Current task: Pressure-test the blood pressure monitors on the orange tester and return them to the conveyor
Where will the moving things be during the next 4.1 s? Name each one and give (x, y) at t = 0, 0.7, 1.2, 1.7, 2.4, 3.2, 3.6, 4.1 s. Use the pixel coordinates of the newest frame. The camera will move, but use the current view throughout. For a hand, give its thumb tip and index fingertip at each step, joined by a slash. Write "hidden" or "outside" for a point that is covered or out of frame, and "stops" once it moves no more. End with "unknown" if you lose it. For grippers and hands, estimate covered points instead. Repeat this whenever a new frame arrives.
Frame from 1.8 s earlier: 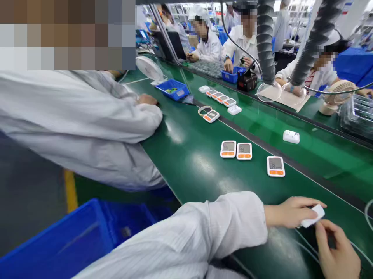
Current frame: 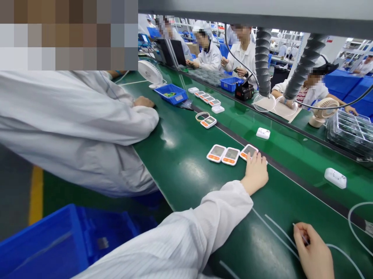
white and orange blood pressure monitor: (249, 153) (237, 145) (237, 145) (237, 145) (240, 150) (273, 169) stops
white and orange blood pressure monitor: (246, 159) (246, 159) (246, 159) (246, 159) (253, 159) (291, 206) (299, 217) (300, 218)
thin translucent air tubing: (280, 231) (265, 217) (265, 217) (265, 217) (265, 217) (290, 242) (359, 275) (360, 278)
left hand: (265, 168)/(264, 157) (311, 276)/(329, 262) (312, 276)/(330, 264) (312, 274)/(329, 263) (263, 164)/(249, 146) (300, 220)/(295, 201) (302, 203)/(310, 207) (305, 206)/(310, 208)
right hand: (295, 228)/(295, 232) (294, 241)/(294, 226) (294, 246)/(295, 227) unknown

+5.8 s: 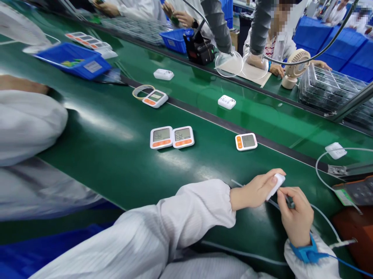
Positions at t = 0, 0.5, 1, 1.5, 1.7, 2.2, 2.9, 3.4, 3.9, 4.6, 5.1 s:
white and orange blood pressure monitor: (246, 142) (246, 142) (246, 142) (246, 142) (246, 142) (249, 142) (262, 161) (270, 178) (271, 180) stops
white and orange blood pressure monitor: (275, 186) (274, 184) (276, 184) (278, 175) (282, 173) (309, 171) stops
thin translucent air tubing: (323, 217) (324, 218) (320, 215) (320, 221) (271, 200) (269, 198) (307, 228) (323, 226) (321, 226) stops
left hand: (278, 177)/(284, 176) (277, 174)/(283, 174) (277, 178)/(284, 176) (281, 179)/(280, 163) (279, 179)/(281, 165) (252, 152)/(252, 138) (264, 157)/(265, 146) (274, 169)/(274, 166) (274, 169)/(276, 167) (273, 169)/(276, 168) (275, 172)/(280, 171)
right hand: (279, 192)/(277, 195) (280, 190)/(278, 192) (280, 191)/(279, 195) (278, 186)/(286, 173) (290, 183)/(294, 173) (285, 181)/(290, 175) (249, 192)/(251, 196) (280, 184)/(275, 183) (279, 183)/(275, 185) (278, 185)/(274, 187) (278, 185)/(275, 189)

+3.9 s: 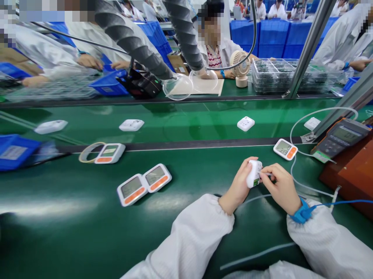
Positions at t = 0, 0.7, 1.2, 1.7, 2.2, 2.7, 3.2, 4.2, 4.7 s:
white and orange blood pressure monitor: (254, 174) (255, 174) (256, 175) (255, 177) (255, 175) (254, 175) (262, 163) (265, 155) (265, 155)
white and orange blood pressure monitor: (157, 177) (157, 177) (157, 177) (157, 177) (157, 177) (157, 177) (157, 177) (228, 158) (252, 178)
left hand: (252, 163)/(257, 160) (253, 163)/(258, 160) (255, 165)/(262, 161) (254, 169)/(261, 163) (254, 167)/(260, 162) (253, 166)/(257, 161) (256, 164)/(250, 154) (237, 160)/(233, 148) (248, 165)/(257, 162)
right hand: (263, 173)/(261, 177) (263, 174)/(261, 178) (263, 175)/(262, 179) (262, 178)/(261, 183) (262, 176)/(260, 180) (262, 176)/(260, 177) (267, 168)/(268, 155) (262, 181)/(249, 173) (259, 178)/(258, 180)

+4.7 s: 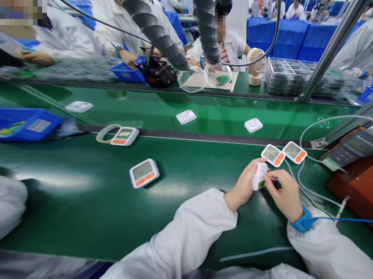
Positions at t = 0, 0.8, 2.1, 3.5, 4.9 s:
white and orange blood pressure monitor: (144, 173) (144, 173) (144, 173) (254, 185) (260, 189)
thin translucent air tubing: (312, 195) (312, 194) (312, 195) (321, 203) (310, 192)
left hand: (258, 163)/(265, 162) (261, 168)/(268, 163) (250, 160)/(253, 157) (258, 197)/(255, 171) (255, 197)/(260, 175)
right hand: (267, 177)/(265, 179) (266, 180)/(264, 183) (261, 185)/(258, 183) (276, 185)/(269, 179) (266, 192)/(264, 195)

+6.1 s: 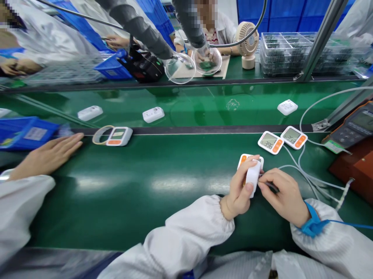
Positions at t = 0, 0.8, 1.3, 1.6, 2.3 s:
white and orange blood pressure monitor: (252, 178) (253, 177) (252, 177) (266, 179) (266, 198)
left hand: (250, 186)/(258, 164) (251, 187)/(258, 164) (254, 187)/(254, 162) (254, 180)/(261, 153) (254, 160)/(245, 155)
right hand: (261, 182)/(259, 187) (262, 181)/(259, 187) (255, 192)/(255, 164) (267, 175)/(268, 158) (260, 188)/(257, 185)

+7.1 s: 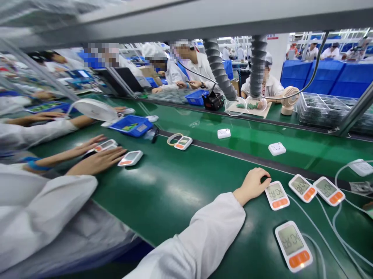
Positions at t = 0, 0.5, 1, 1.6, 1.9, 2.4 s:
white and orange blood pressure monitor: (293, 246) (293, 246) (290, 240) (294, 258) (287, 221) (285, 204)
left hand: (270, 180)/(270, 180) (270, 177)/(271, 178) (280, 187)/(278, 184) (285, 195)/(284, 185) (281, 193)/(284, 198) (283, 188)/(285, 190)

